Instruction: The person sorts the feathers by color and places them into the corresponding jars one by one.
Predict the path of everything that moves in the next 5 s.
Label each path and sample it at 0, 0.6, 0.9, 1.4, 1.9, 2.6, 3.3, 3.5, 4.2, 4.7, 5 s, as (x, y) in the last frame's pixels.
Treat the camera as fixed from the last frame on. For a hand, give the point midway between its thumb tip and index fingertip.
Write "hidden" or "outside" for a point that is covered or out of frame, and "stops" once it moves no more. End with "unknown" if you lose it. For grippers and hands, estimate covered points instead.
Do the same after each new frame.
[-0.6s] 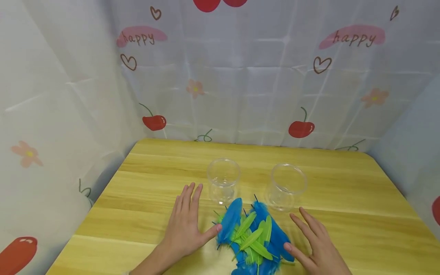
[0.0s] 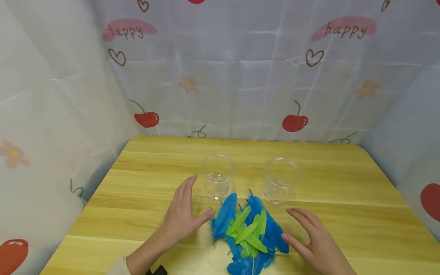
left hand: (207, 192) (205, 181) (205, 179) (208, 177) (209, 176) (212, 176) (214, 174) stops
right hand: (285, 222) (280, 225) (277, 228) (274, 230) (272, 237) (269, 250) (268, 255) (267, 255) (265, 254) (267, 252) (272, 248)

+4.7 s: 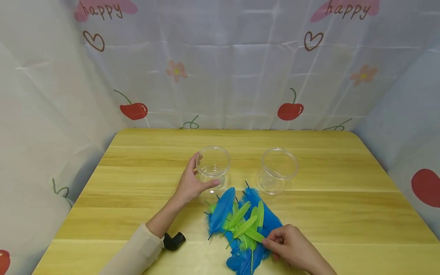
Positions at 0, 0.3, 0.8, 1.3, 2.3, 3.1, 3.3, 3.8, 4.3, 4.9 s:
green feather: (253, 235) (257, 231) (265, 224) (275, 207) (242, 171) (216, 171) stops
right hand: (266, 246) (271, 242) (281, 231) (297, 218) (258, 183) (251, 176) (253, 177) (257, 185) (257, 199) (254, 212)

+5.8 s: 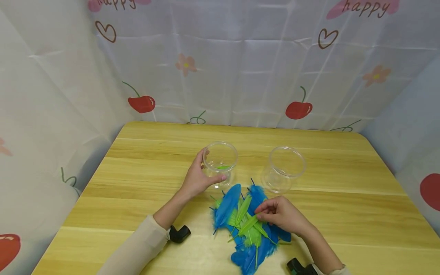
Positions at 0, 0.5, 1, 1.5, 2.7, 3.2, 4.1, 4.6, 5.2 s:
green feather: (249, 224) (249, 222) (252, 218) (256, 208) (257, 170) (246, 163) (223, 168) hidden hidden
right hand: (258, 215) (259, 215) (264, 210) (269, 200) (274, 173) (262, 166) (248, 161) (251, 165) (257, 174)

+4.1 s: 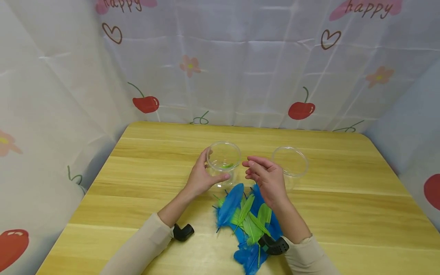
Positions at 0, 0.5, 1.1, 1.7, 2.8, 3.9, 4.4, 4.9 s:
green feather: (246, 209) (246, 209) (246, 209) (246, 209) (244, 211) (245, 208) (249, 201) (247, 191)
right hand: (251, 160) (254, 164) (260, 174) (257, 185) (252, 199) (254, 196) (259, 189) (262, 182)

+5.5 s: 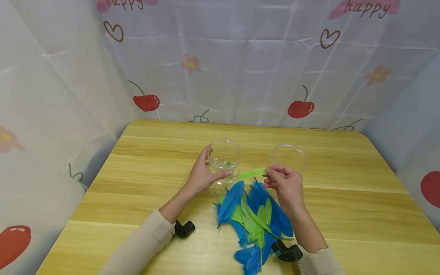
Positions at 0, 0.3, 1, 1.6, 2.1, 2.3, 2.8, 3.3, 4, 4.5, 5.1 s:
green feather: (251, 174) (253, 165) (244, 156) (225, 165) hidden hidden hidden hidden hidden hidden hidden
right hand: (269, 169) (271, 163) (262, 156) (258, 157) (262, 161) (264, 164) (267, 177) (264, 186) (257, 203) (254, 211) (253, 214)

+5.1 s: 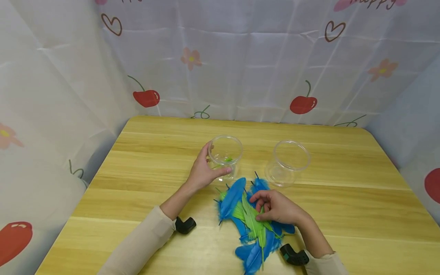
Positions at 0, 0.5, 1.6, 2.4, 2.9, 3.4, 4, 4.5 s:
green feather: (264, 221) (264, 218) (255, 198) (254, 168) (246, 156) (229, 158) hidden hidden
right hand: (255, 211) (257, 208) (265, 189) (268, 167) (261, 159) (250, 158) (251, 161) (254, 164)

